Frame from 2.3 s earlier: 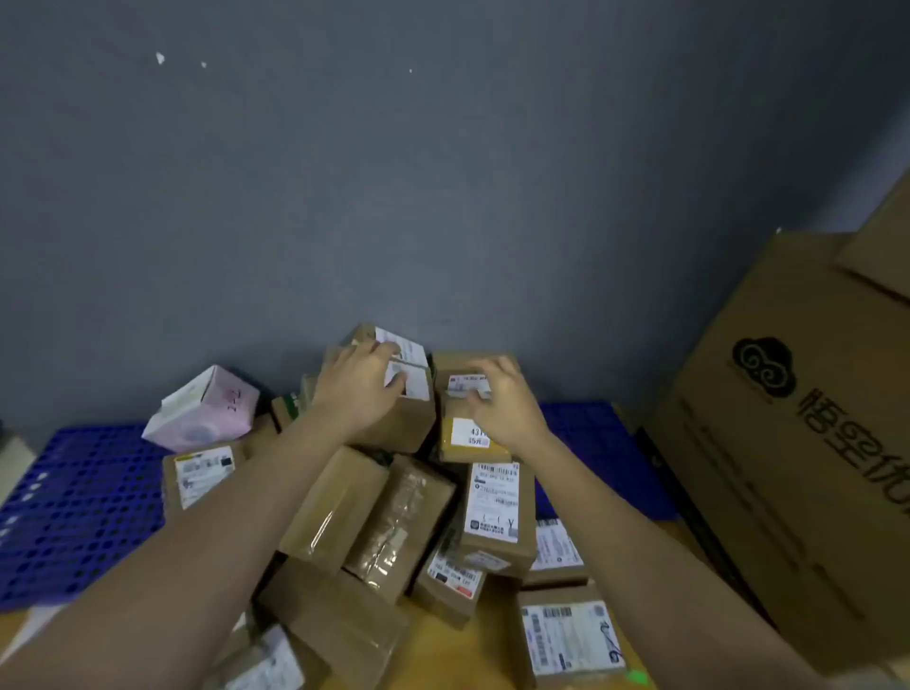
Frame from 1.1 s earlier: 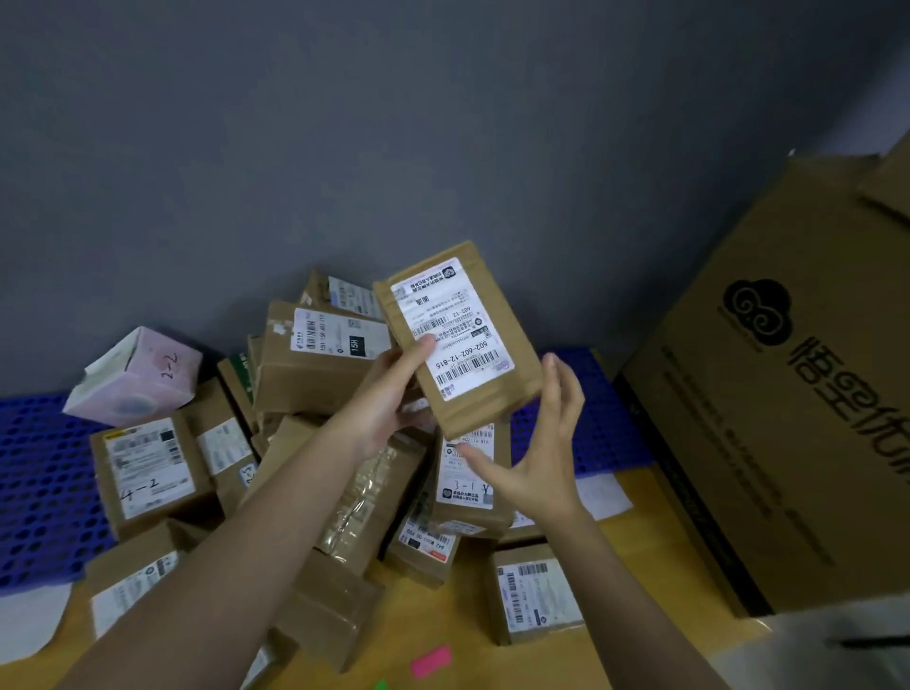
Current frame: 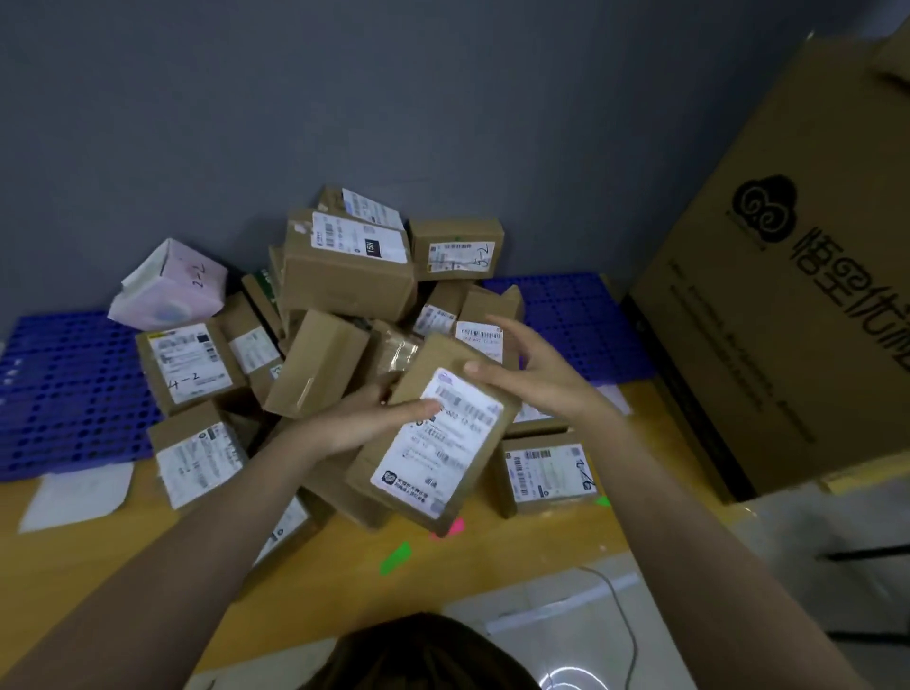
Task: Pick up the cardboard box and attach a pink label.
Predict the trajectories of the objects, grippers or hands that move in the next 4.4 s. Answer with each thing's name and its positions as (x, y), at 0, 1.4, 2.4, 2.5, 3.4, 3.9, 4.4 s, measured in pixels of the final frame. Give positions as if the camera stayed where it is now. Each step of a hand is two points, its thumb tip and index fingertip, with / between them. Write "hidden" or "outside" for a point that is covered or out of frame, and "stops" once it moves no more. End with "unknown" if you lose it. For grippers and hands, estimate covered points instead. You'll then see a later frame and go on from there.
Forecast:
cardboard box with white shipping label: (435, 434) (549, 506) (523, 495) (533, 502) stops
pad of pink sticky labels: (454, 528) hidden (460, 516) (468, 486) (504, 381) (502, 360) (519, 362)
left hand: (442, 408)/(435, 382) (509, 492)/(493, 487) (453, 513)/(449, 503) (460, 492)/(456, 485) (490, 373)/(499, 384) (496, 367)/(504, 369) (514, 364)/(521, 364)
right hand: (460, 368)/(476, 315) (587, 489)/(576, 490) (519, 480)/(512, 471) (508, 475)/(498, 465) (522, 389)/(514, 380) (510, 392)/(503, 380) (515, 382)/(515, 380)

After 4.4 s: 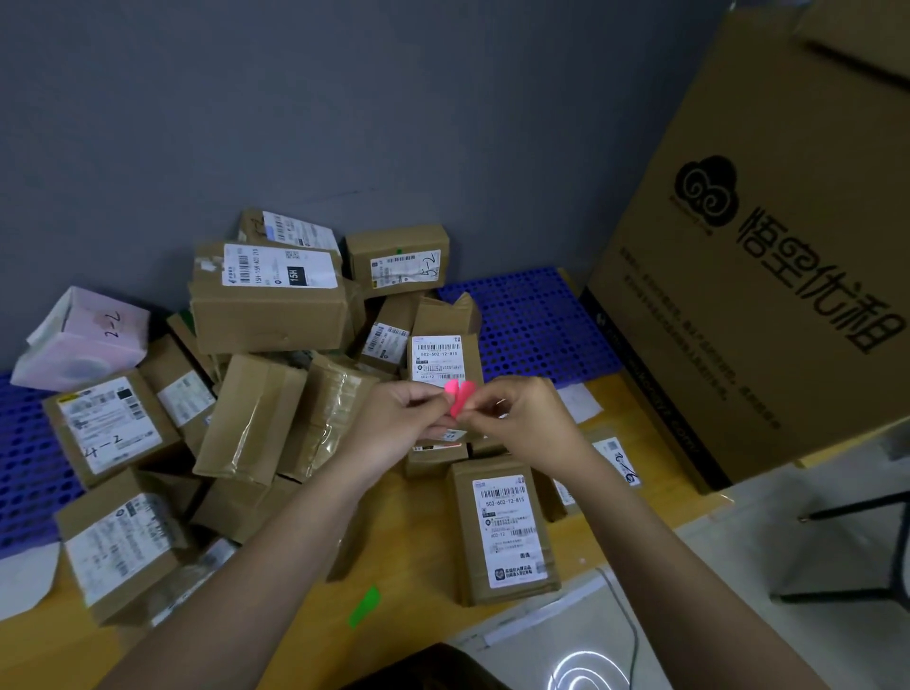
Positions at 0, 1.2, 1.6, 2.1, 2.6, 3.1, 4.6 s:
pad of pink sticky labels: (456, 397) (471, 426) (473, 431) (471, 427) (433, 465) (424, 488) hidden
single pink sticky label: hidden hidden hidden hidden (487, 460) hidden (469, 497)
left hand: (454, 397)/(462, 395) (474, 425)/(480, 423) (476, 425)/(482, 424) (477, 445)/(482, 429) (437, 479)/(438, 469) (426, 499)/(427, 491) (410, 501)/(413, 487)
right hand: (459, 415)/(459, 412) (468, 442)/(470, 433) (475, 432)/(473, 430) (476, 425)/(471, 432) (504, 449)/(493, 460) (466, 513)/(465, 504) (554, 482)/(549, 457)

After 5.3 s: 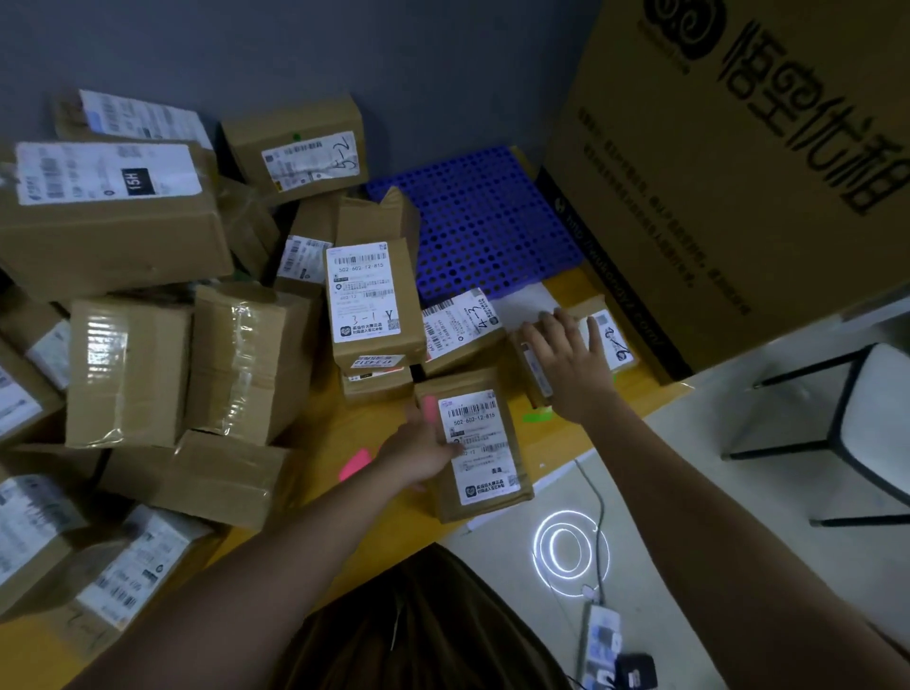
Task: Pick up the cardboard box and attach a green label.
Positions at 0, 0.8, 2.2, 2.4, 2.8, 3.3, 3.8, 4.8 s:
cardboard box with white shipping label: (473, 444) (508, 427) stops
small cardboard box marked 2-6: (576, 350) (447, 257) (393, 293) (394, 375) (378, 434) (354, 424) (415, 465) (414, 445)
pad of green sticky labels: (539, 417) hidden (356, 432) (345, 481) (331, 494) stops
left hand: (464, 444)/(447, 418) (439, 343)/(367, 226) (347, 443)/(350, 444) (328, 490)/(336, 504) (302, 414)/(333, 418) (291, 357)/(300, 347) (349, 478)/(342, 463) (317, 517)/(324, 508)
right hand: (553, 388)/(530, 320) (432, 318)/(406, 201) (439, 303)/(463, 291) (437, 375)/(461, 350) (427, 450)/(460, 384) (410, 474)/(414, 408) (442, 481)/(450, 465) (358, 518)/(352, 513)

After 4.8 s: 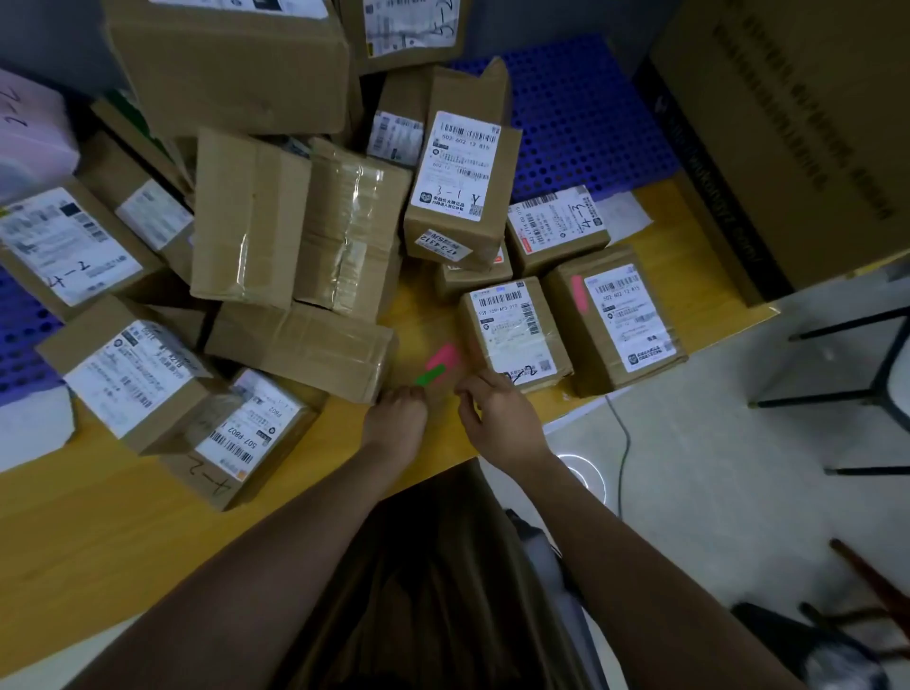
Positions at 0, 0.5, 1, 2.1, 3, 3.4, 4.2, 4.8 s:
small cardboard box marked 2-6: (515, 336) (515, 336) (515, 336) (515, 336) (515, 336) (515, 336) (515, 336) (549, 323)
pad of green sticky labels: (431, 376) (454, 362) (454, 326) (497, 311) (509, 322) (505, 316) (443, 372) (439, 375)
single green sticky label: hidden hidden hidden hidden (634, 235) hidden hidden (657, 252)
left hand: (411, 401)/(414, 396) (457, 361)/(449, 333) (442, 308)/(451, 303) (500, 309)/(501, 302) (499, 325)/(511, 329) (494, 319)/(509, 319) (432, 382)/(435, 381) (421, 393)/(420, 362)
right hand: (465, 399)/(456, 395) (461, 354)/(455, 350) (478, 343)/(463, 322) (509, 307)/(501, 305) (571, 297)/(568, 295) (551, 326)/(557, 330) (547, 322)/(526, 321) (511, 375)/(511, 358)

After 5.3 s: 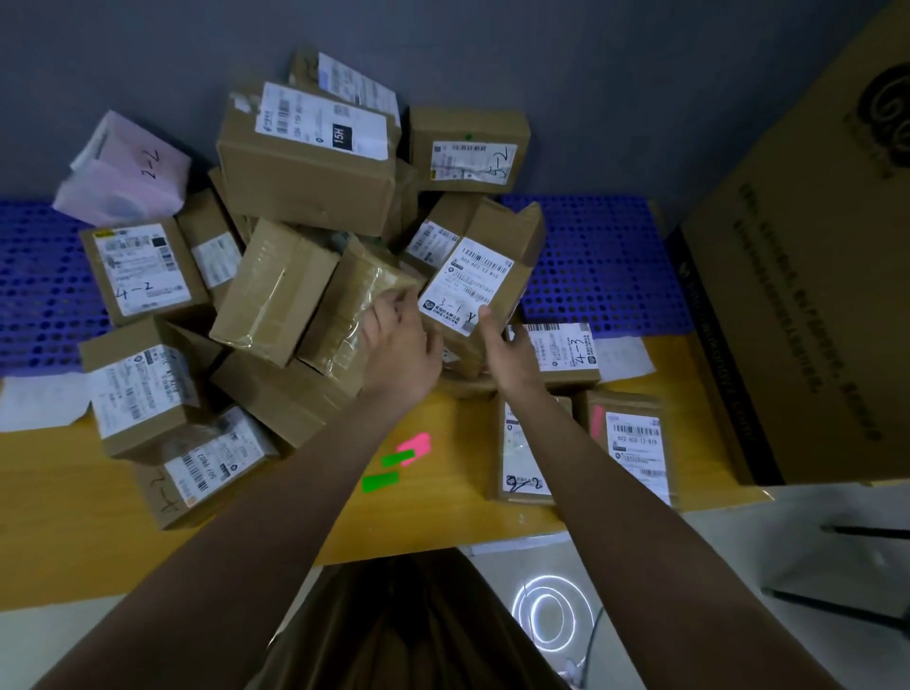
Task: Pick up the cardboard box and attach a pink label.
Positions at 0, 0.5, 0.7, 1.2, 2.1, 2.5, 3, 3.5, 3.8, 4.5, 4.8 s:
cardboard box marked 3-1: (471, 296) (481, 292) (501, 283) (476, 295) (474, 440) stops
pad of pink sticky labels: (415, 448) (415, 448) (415, 448) (415, 448) (415, 448) (420, 442) (417, 432) (418, 407) (450, 379) (477, 352) (474, 361)
left hand: (431, 325)/(410, 285) (443, 311)/(452, 294) (467, 290)/(440, 272) (438, 277)/(427, 278) (389, 464)/(401, 441) (416, 449)/(405, 429) (403, 433)/(403, 426) (416, 403)/(412, 396) (394, 429)/(395, 432) (460, 347)/(466, 344) (396, 408)/(406, 416)
right hand: (476, 303)/(497, 322) (498, 323)/(493, 313) (518, 331)/(517, 309) (517, 326)/(523, 298) (479, 464)/(484, 435) (452, 443)/(449, 433) (466, 431)/(457, 419) (414, 388)/(412, 391) (458, 368)/(457, 368) (497, 346)/(495, 344) (495, 358)/(487, 354)

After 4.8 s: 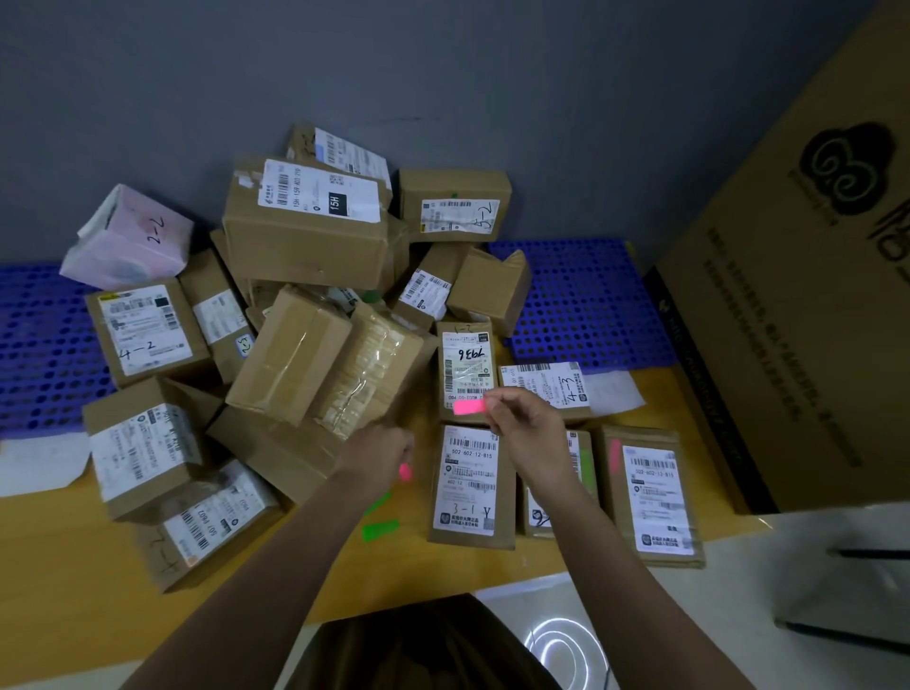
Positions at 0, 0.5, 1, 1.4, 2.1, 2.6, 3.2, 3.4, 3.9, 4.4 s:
pad of pink sticky labels: (469, 407) (461, 408) (458, 391) (467, 386) (470, 398) (478, 435) (473, 438) (473, 441) (430, 444) hidden
single pink sticky label: hidden hidden hidden hidden hidden (523, 438) (507, 458) (506, 461) (505, 468) (504, 475)
left hand: (395, 455)/(405, 462) (464, 401)/(463, 404) (459, 380)/(460, 391) (458, 393)/(463, 389) (467, 406)/(468, 398) (471, 447)/(470, 449) (468, 449)/(465, 452) (468, 454)/(462, 455) (422, 443)/(423, 451) (414, 443)/(419, 459)
right hand: (490, 402)/(481, 399) (471, 397)/(467, 388) (464, 410)/(460, 399) (457, 406)/(462, 403) (464, 403)/(460, 403) (538, 433)/(528, 439) (505, 480)/(502, 473) (506, 473)/(498, 459) (503, 466)/(497, 458) (507, 425)/(498, 386)

